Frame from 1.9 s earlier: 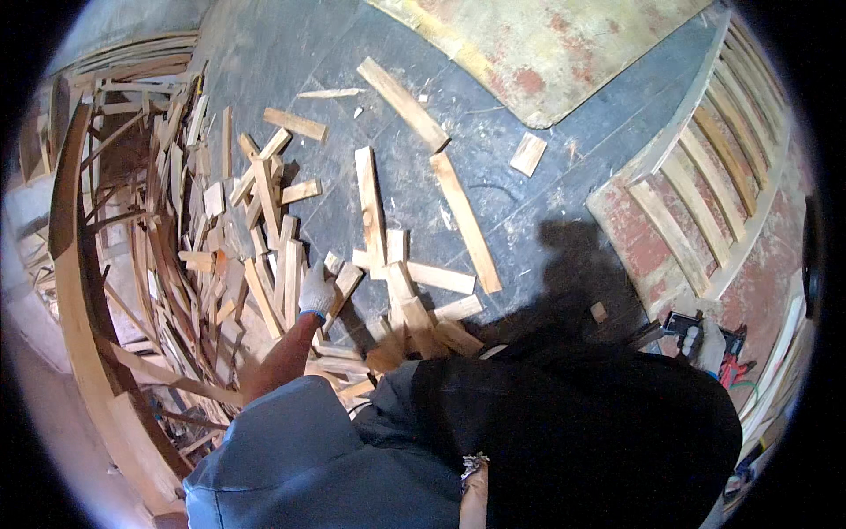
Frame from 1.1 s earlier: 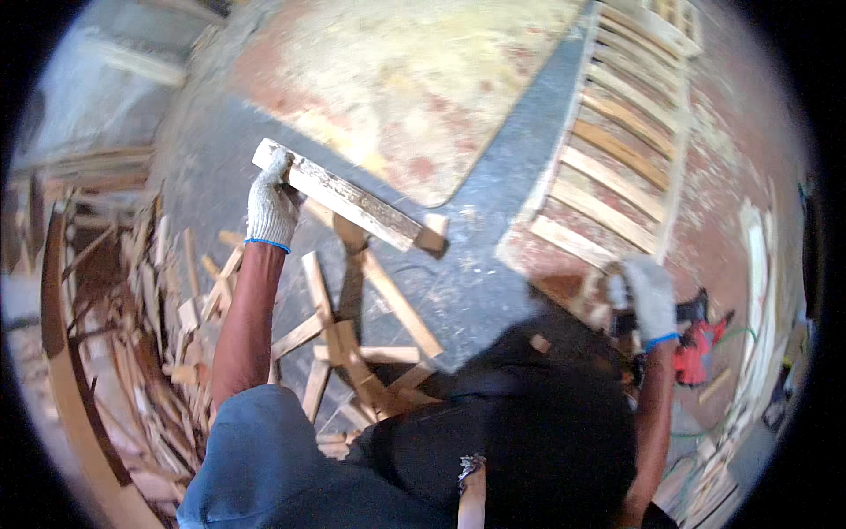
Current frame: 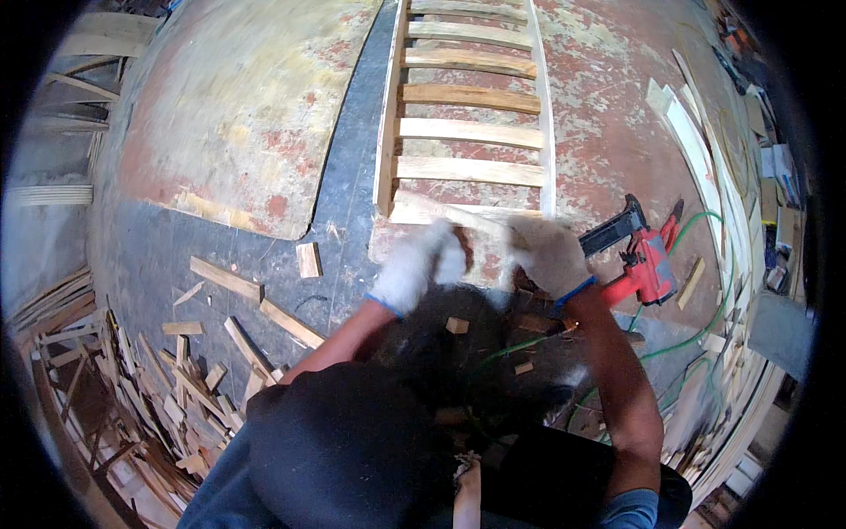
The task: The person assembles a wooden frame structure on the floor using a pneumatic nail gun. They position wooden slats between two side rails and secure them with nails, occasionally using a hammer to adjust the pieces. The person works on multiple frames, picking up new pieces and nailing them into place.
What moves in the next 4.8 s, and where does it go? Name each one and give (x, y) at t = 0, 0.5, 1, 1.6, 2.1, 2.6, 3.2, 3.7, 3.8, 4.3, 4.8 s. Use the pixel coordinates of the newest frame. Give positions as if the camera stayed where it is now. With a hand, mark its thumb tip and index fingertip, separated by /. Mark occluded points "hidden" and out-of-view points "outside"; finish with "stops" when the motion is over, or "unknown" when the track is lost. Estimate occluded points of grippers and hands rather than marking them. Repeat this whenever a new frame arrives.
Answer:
short wooden slat: (456, 217) (455, 210) (472, 212) stops
red pneumatic nail gun: (634, 258) (634, 258) (634, 258) (620, 267) (632, 274) (617, 276) (611, 274) stops
left hand: (443, 223)/(455, 240) (491, 226)/(474, 212) (489, 221)/(478, 202) (479, 219)/(470, 199) (482, 221)/(473, 202) (478, 221)/(468, 201) stops
right hand: (510, 243)/(519, 237) (508, 222)/(504, 206) (625, 269)/(631, 265) (613, 297)/(600, 297) (641, 275)/(635, 278) (627, 289)/(620, 302) (620, 290)/(611, 304) (618, 288)/(606, 298) (618, 287)/(612, 306) (622, 284)/(605, 283) (622, 281)/(611, 293)

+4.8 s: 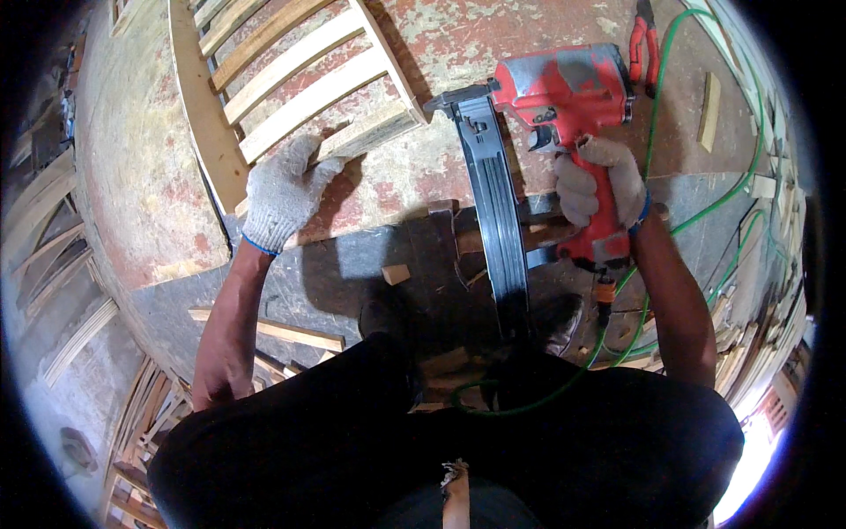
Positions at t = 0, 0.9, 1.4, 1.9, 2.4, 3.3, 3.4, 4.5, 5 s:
short wooden slat: (330, 152) (328, 152) (330, 152) (329, 155) (341, 155) (415, 62) (432, 29) (359, 22) (359, 24)
slatted wooden frame: (286, 56) (286, 56) (286, 56) (286, 56) (292, 36) (216, 87) (219, 64) (250, 172) (283, 166)
red pneumatic nail gun: (549, 135) (546, 130) (539, 124) (576, 118) (598, 118) (591, 113) (588, 114) (671, 121) (630, 132)
left hand: (338, 163)/(321, 139) (334, 166)/(316, 145) (336, 166)/(317, 146) (300, 151)/(285, 132) (221, 112)/(228, 110) (213, 203)/(241, 192) (216, 194)/(236, 176) (306, 228)/(294, 197) (392, 61)/(408, 30)
right hand: (585, 139)/(574, 164) (583, 118)/(591, 160) (578, 128)/(590, 169) (605, 117)/(599, 147) (630, 141)/(616, 141) (621, 151)/(612, 148) (620, 151)/(611, 149) (684, 143)/(684, 154) (645, 166)/(641, 200)

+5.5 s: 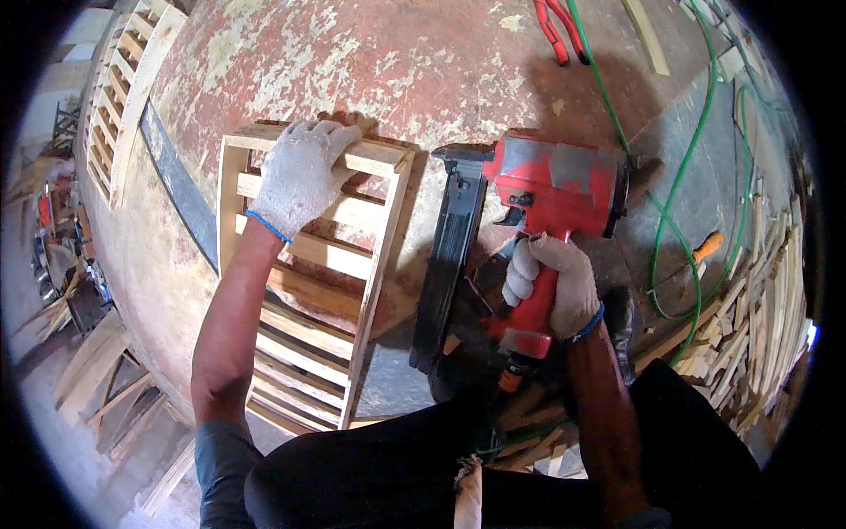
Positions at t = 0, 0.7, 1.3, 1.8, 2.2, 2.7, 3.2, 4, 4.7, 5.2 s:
red pneumatic nail gun: (526, 214) (513, 212) (513, 212) (513, 212) (513, 212) (513, 212) (513, 212) (513, 212) (510, 215) (502, 215)
left hand: (342, 170)/(355, 132) (351, 164)/(361, 136) (373, 192)/(373, 142) (382, 191)/(372, 143) (392, 186)/(372, 146) (356, 154)/(348, 121) (337, 132)/(354, 146) (333, 145)/(347, 135) (304, 145)/(339, 136) (309, 144)/(331, 133)
right hand: (538, 238)/(535, 262) (434, 256)/(477, 259) (358, 230)/(402, 222) (358, 234)/(398, 224) (356, 235)/(397, 224) (356, 236)/(398, 229) (363, 235)/(403, 222) (367, 258)/(390, 251) (539, 239)/(554, 235) (514, 220)/(505, 229)

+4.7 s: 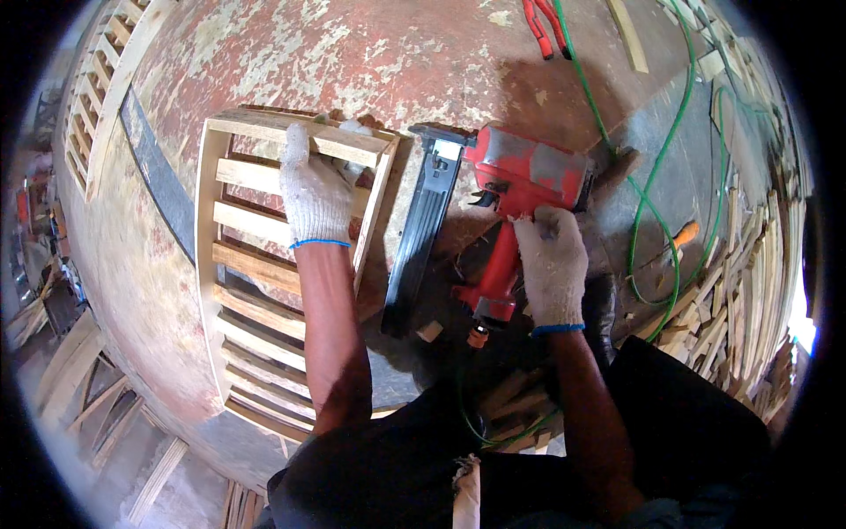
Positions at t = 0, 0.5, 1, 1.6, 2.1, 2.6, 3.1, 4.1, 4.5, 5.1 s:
red pneumatic nail gun: (496, 198) (490, 195) (502, 222) (499, 231) (495, 228) (495, 230) (494, 233) (520, 220) (644, 220) (634, 203)
left hand: (292, 126)/(326, 119) (297, 125)/(318, 117) (296, 124)/(310, 117) (297, 124)/(314, 116) (296, 123)/(316, 115) (296, 124)/(317, 116) (302, 157)/(296, 117) (294, 142)/(313, 119) (298, 137)/(314, 121) (311, 147)/(328, 124)
right hand: (523, 222)/(537, 220) (500, 202)/(491, 212) (523, 245)/(516, 275) (523, 248)/(514, 281) (518, 249)/(509, 275) (515, 255)/(472, 243) (519, 257)/(492, 278) (544, 232)/(533, 251) (669, 220)/(650, 214) (506, 164)/(518, 159)

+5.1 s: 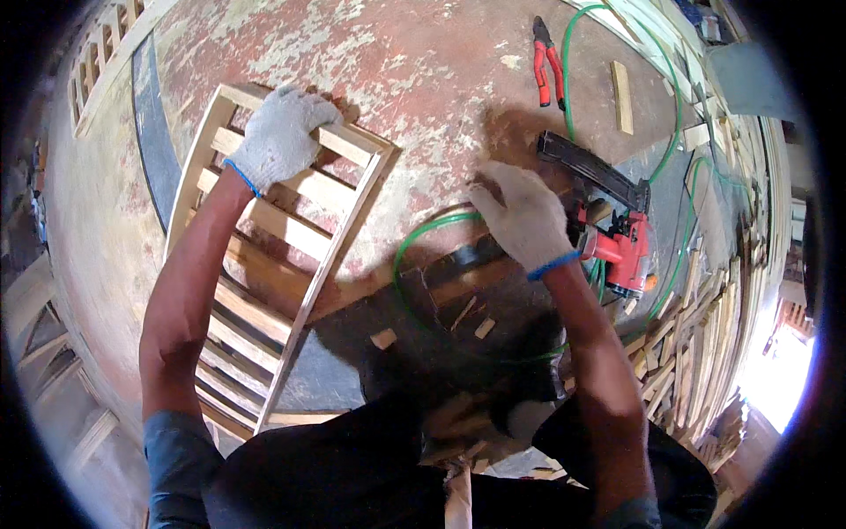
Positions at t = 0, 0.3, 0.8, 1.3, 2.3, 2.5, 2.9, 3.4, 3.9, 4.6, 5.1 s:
short wooden slat: (304, 120) (270, 161) (269, 154) (274, 154) (273, 152) (276, 147) (263, 152) (258, 154) (285, 151) (298, 145) (285, 91)
slatted wooden frame: (262, 258) (243, 287) (228, 285) (232, 288) (237, 288) (238, 284) (229, 293) (239, 287) (247, 284) (249, 280) (248, 233)
wooden-handled claw hammer: (476, 279) (476, 279) (477, 280) (415, 248) (329, 262) (320, 299) (327, 253) (305, 317) (337, 266) (408, 191) (456, 186)
left hand: (310, 139)/(331, 122) (275, 180)/(298, 156) (300, 129)/(301, 127) (312, 122)/(302, 135) (309, 122)/(305, 128) (309, 117)/(296, 133) (298, 118)/(288, 121) (307, 349)/(293, 332) (304, 352)/(294, 333) (300, 357)/(293, 339) (285, 270)/(277, 256)
right hand: (486, 191)/(497, 189) (499, 297)/(506, 289) (486, 274)/(487, 267) (431, 266)/(443, 243) (332, 290)/(365, 270) (334, 313)/(361, 288) (334, 286)/(367, 266) (324, 341)/(345, 317) (342, 302)/(369, 278) (402, 235)/(433, 219) (557, 199)/(549, 203)

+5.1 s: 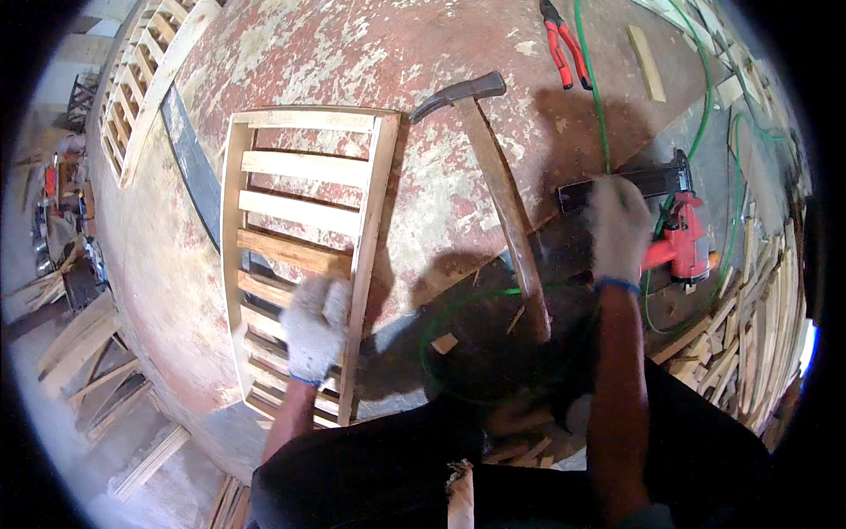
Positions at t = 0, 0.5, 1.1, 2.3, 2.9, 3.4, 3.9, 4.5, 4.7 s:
slatted wooden frame: (299, 254) (299, 254) (300, 257) (300, 259) (301, 259) (304, 257) (300, 252) (286, 267) (286, 267)
red pneumatic nail gun: (665, 222) (659, 228) (744, 236) (476, 195) (565, 213) (625, 219) (631, 223) stops
left hand: (339, 287)/(330, 274) (328, 139)/(314, 108) (311, 123)/(311, 105) (304, 120)/(317, 105) (303, 122)/(315, 100) (352, 204)/(331, 173) (362, 279)/(347, 268) (348, 478)/(345, 471) outside
right hand: (599, 183)/(592, 188) (667, 243)/(651, 238) (753, 274)/(744, 256) (491, 207)/(476, 217) (596, 221)/(578, 230) (643, 224)/(645, 236) (563, 55)/(561, 57) (636, 457)/(630, 451) (630, 497)/(620, 494)

